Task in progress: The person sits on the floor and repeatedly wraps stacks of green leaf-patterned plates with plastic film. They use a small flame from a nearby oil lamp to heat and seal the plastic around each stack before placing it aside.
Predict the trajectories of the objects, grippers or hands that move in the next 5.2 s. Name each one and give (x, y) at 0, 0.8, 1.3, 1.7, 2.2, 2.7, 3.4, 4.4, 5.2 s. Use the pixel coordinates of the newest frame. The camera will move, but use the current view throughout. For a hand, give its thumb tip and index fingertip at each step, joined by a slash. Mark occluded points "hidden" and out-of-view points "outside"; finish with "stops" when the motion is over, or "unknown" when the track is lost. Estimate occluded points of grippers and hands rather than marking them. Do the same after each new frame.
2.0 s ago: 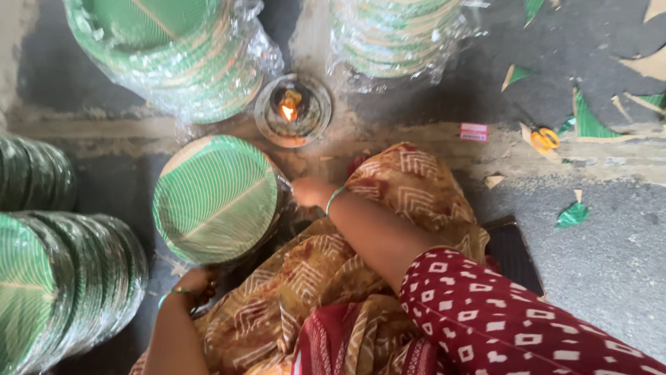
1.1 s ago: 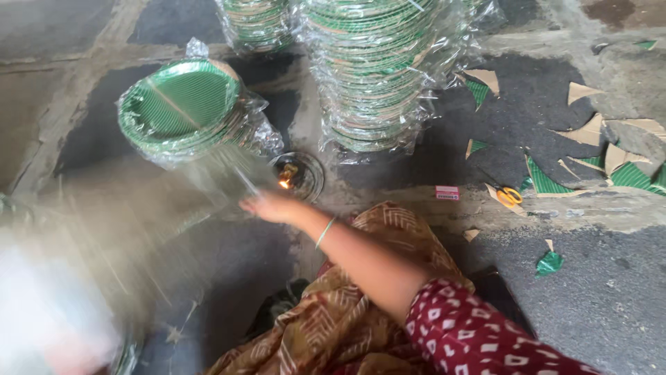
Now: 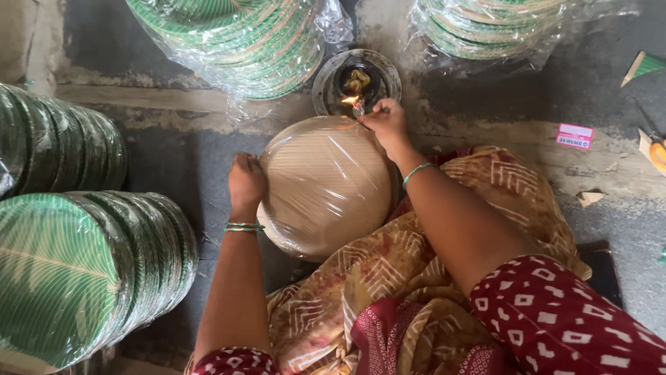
plastic-wrapped stack of green leaf-patterned plates: (325, 187) (298, 206) (318, 216) (329, 182) (313, 174) (230, 247) outside (41, 282) (41, 282)
plastic-wrapped stack of green leaf-patterned plates: (198, 10) (198, 10) (198, 10) (198, 10) (198, 10) (198, 10) (198, 10) (198, 10) (133, 18)
left hand: (250, 156)/(251, 158) (218, 167)/(221, 165) (273, 157)/(273, 156) (249, 179)/(272, 192) (258, 178)/(250, 187) (212, 304)/(125, 263) outside (210, 105)/(134, 63) outside
right hand: (361, 117)/(370, 109) (329, 165)/(316, 146) (295, 168)/(292, 159) (354, 104)/(352, 103) (354, 105)/(353, 107) (321, 202)/(284, 172) (90, 293)/(56, 252) (323, 195)/(315, 183) (331, 126)/(353, 65)

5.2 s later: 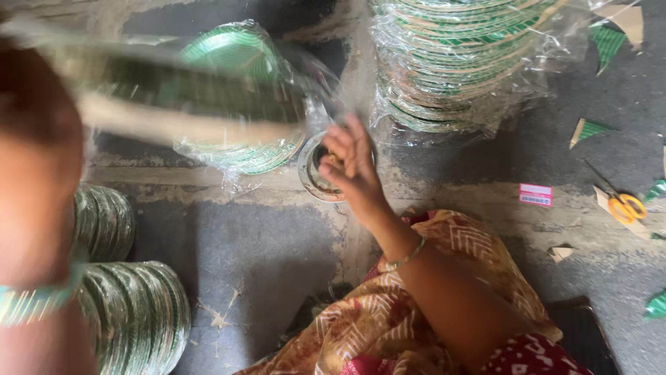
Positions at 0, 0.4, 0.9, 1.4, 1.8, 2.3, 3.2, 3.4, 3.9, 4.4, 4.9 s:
plastic-wrapped stack of green leaf-patterned plates: (177, 92) (241, 262) (242, 216) (253, 220) (257, 214) (256, 221) (165, 167) (264, 236) (318, 205) (291, 215) (291, 237)
left hand: (56, 87)/(68, 79) (79, 198)/(83, 196) (213, 321)/(210, 314) (241, 296)/(200, 288) (243, 264)/(240, 280) (227, 268)/(235, 280) (125, 237)/(121, 233) (192, 210)/(190, 204) (263, 164)/(261, 167) (233, 169)/(237, 170) (239, 187)/(245, 192)
right hand: (324, 172)/(345, 123) (321, 173)/(314, 170) (326, 225)/(327, 226) (331, 223)/(339, 216) (312, 237)/(325, 237) (316, 215)/(320, 222) (283, 178)/(286, 189) (294, 175)/(299, 175) (356, 151)/(362, 145) (335, 184)/(334, 165) (266, 198)/(264, 192)

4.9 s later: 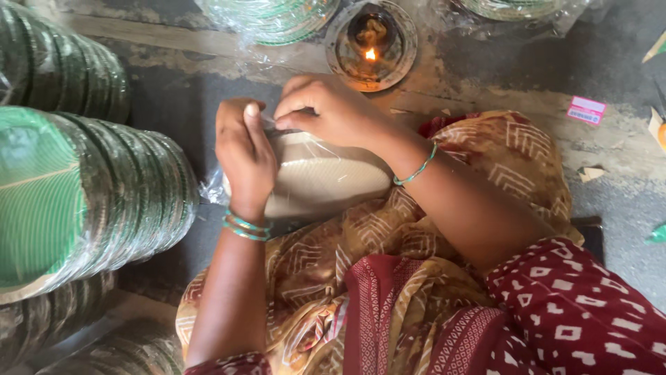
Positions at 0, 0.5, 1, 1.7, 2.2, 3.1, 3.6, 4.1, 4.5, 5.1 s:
plastic-wrapped stack of green leaf-patterned plates: (317, 175) (335, 139) (323, 146) (274, 125) (278, 124) (258, 142) (322, 141) (303, 145) (310, 157) (330, 135)
left hand: (250, 109)/(257, 116) (274, 151)/(278, 154) (273, 150)/(256, 151) (274, 204)/(249, 171) (271, 205)/(269, 208) (159, 162)/(157, 150) (244, 109)/(243, 111) (219, 104)/(223, 107) (262, 115)/(264, 109) (240, 129)/(255, 147)
right hand: (284, 126)/(280, 117) (386, 70)/(382, 72) (377, 81)/(375, 81) (340, 108)/(336, 94) (358, 141)/(364, 143) (332, 97)/(327, 100) (370, 76)/(371, 66) (357, 88)/(359, 69) (317, 120)/(307, 104) (363, 59)/(363, 57)

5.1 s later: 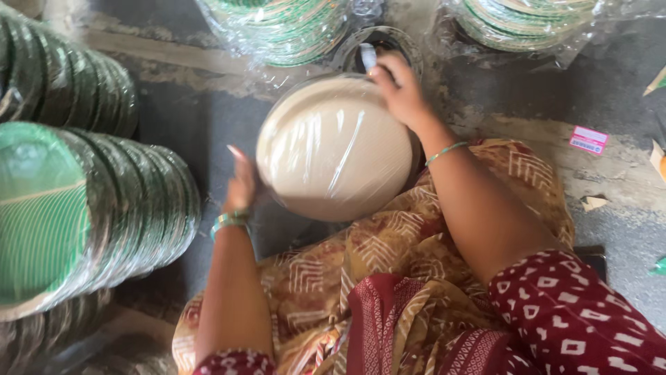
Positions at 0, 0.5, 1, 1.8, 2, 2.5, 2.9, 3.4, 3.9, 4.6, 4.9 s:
plastic-wrapped stack of green leaf-patterned plates: (335, 148) (323, 150) (204, 202) outside outside stops
plastic-wrapped stack of green leaf-patterned plates: outside outside outside outside outside outside (246, 63) (248, 146) (260, 117) (259, 135) (268, 132)
left hand: (245, 140)/(258, 157) (274, 150)/(255, 159) (206, 230)/(134, 199) outside (76, 185)/(24, 167) outside unknown
right hand: (370, 75)/(370, 73) (379, 85)/(375, 88) (320, 131)/(304, 97) (79, 182)/(53, 121) (225, 119)/(214, 80) (354, 72)/(347, 61) (339, 73)/(338, 53) (354, 58)/(342, 61) (346, 150)/(350, 144) (320, 152)/(325, 158) (333, 133)/(335, 145)

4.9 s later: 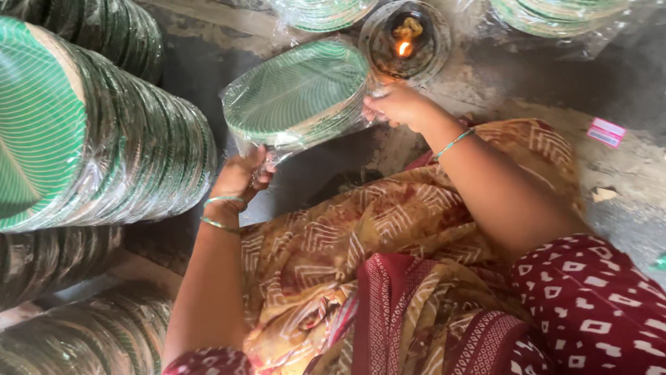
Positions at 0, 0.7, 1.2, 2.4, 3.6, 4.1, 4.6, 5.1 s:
plastic-wrapped stack of green leaf-patterned plates: (298, 94) (250, 8) (336, 121) (343, 126) (352, 126) (331, 127) (294, 86) (294, 91)
left hand: (261, 147)/(269, 159) (190, 99)/(189, 100) (268, 68)/(268, 70) (279, 63)/(285, 58) (312, 135)/(288, 139) (285, 123)/(270, 112) (293, 161)/(268, 128) (274, 170)/(276, 171)
right hand: (365, 99)/(365, 113) (358, 65)/(356, 78) (382, 54)/(382, 55) (369, 89)/(363, 76) (410, 64)/(407, 66) (398, 83)/(401, 75) (364, 84)/(368, 62) (368, 121)/(374, 121)

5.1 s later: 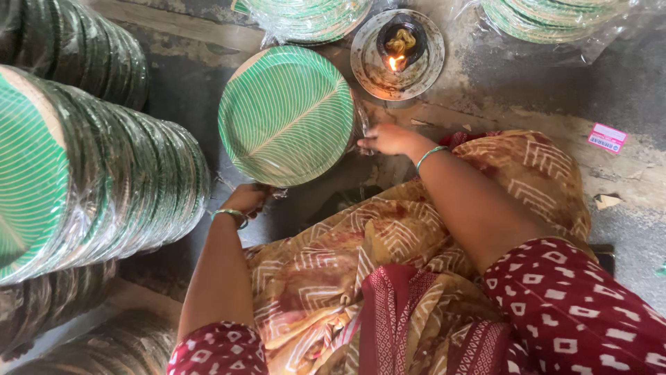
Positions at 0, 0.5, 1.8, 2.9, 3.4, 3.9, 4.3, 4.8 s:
plastic-wrapped stack of green leaf-patterned plates: (286, 116) (294, 192) (345, 130) (343, 139) (339, 130) (257, 140) outside outside
left hand: (269, 194)/(272, 194) (123, 176)/(133, 164) (269, 87)/(268, 89) (259, 124)/(276, 143) (287, 124)/(271, 132) (250, 185)/(174, 150) (53, 240)/outside (76, 186)/outside
right hand: (360, 142)/(366, 142) (403, 53)/(401, 58) (394, 63)/(405, 57) (383, 68)/(383, 65) (394, 69)/(392, 71) (362, 84)/(340, 71) (106, 121)/(85, 72) (230, 135)/(208, 104)

